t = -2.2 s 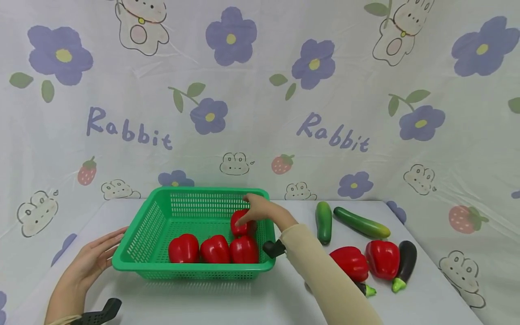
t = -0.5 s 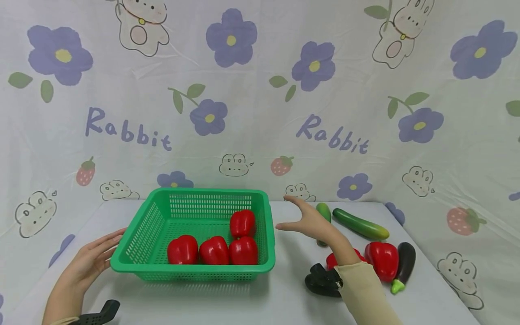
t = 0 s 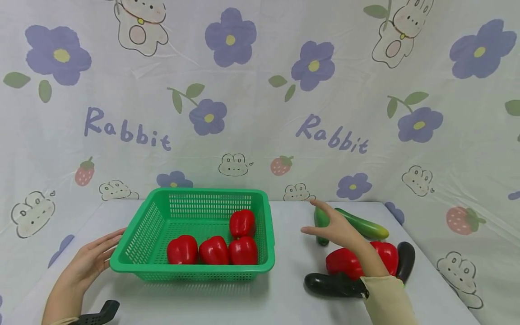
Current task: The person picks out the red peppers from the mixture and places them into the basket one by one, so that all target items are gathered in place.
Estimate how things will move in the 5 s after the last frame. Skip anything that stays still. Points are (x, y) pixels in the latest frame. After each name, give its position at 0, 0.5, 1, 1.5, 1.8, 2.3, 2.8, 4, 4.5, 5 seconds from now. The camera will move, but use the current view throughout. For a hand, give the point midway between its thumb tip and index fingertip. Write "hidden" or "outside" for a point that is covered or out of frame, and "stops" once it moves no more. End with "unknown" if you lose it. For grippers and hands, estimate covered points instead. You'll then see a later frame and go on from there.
red bell pepper: (384, 258) (384, 258) (384, 258) (384, 258) (384, 258) (380, 256) (381, 255) (376, 232) (361, 219) (340, 211)
right hand: (307, 209) (329, 217) (348, 226) (363, 234) (366, 236) (370, 241) (373, 243) (373, 225) (359, 215) (341, 207)

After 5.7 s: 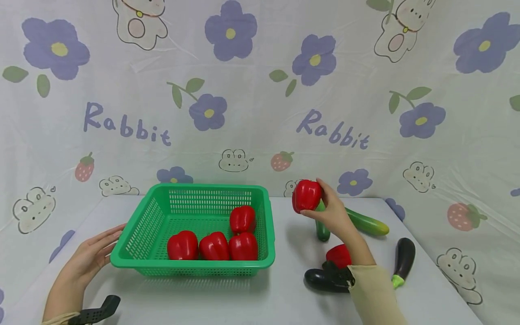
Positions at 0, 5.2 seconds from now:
red bell pepper: (307, 197) (217, 217)
right hand: (310, 193) (224, 210)

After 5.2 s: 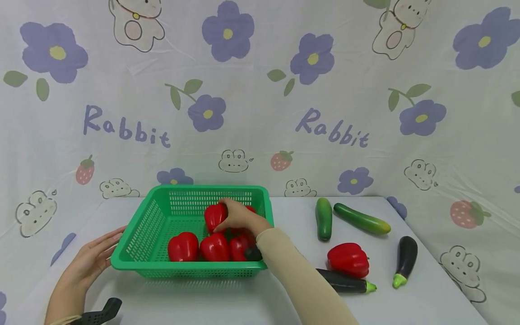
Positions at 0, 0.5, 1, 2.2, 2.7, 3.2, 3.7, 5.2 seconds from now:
right hand: (225, 210) (226, 212) (225, 212) (229, 197) (235, 192) (251, 192) (271, 197) (326, 221)

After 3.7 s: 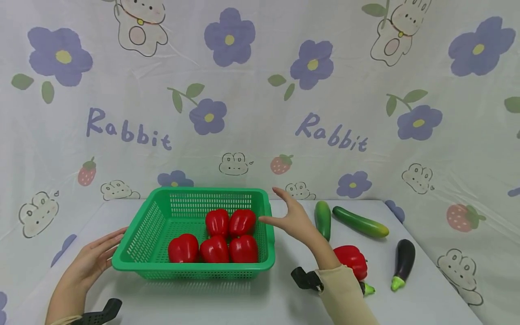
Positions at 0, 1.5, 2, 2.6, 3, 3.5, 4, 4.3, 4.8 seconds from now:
red bell pepper: (350, 261) (350, 261) (350, 261) (345, 261) (346, 260) (346, 260) (346, 256) (344, 251) (336, 238)
right hand: (270, 199) (325, 223) (341, 234) (342, 242) unknown

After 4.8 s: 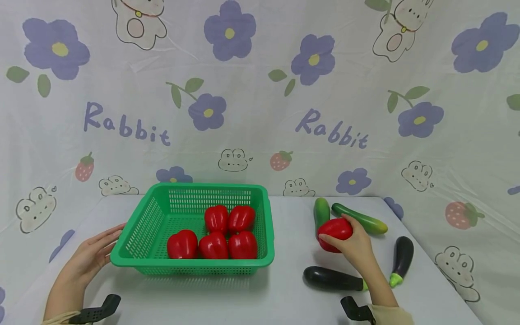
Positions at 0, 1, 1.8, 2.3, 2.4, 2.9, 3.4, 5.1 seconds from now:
red bell pepper: (336, 235) (301, 208) (272, 195) (256, 194) (253, 194) (237, 194) (222, 195) (187, 212)
right hand: (332, 220) (300, 195) (273, 185) (257, 185) (255, 185) (239, 185) (226, 187) (193, 203)

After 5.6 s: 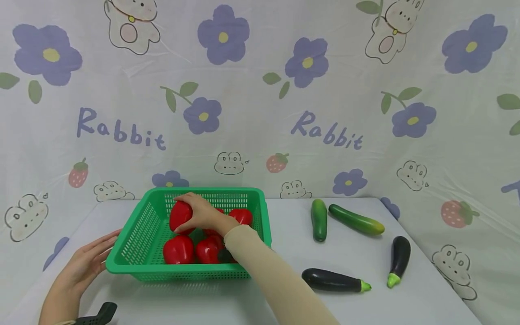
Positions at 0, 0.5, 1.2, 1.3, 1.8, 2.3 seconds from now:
right hand: (188, 209) (190, 210) (194, 214) (194, 214) (195, 209) (199, 198)

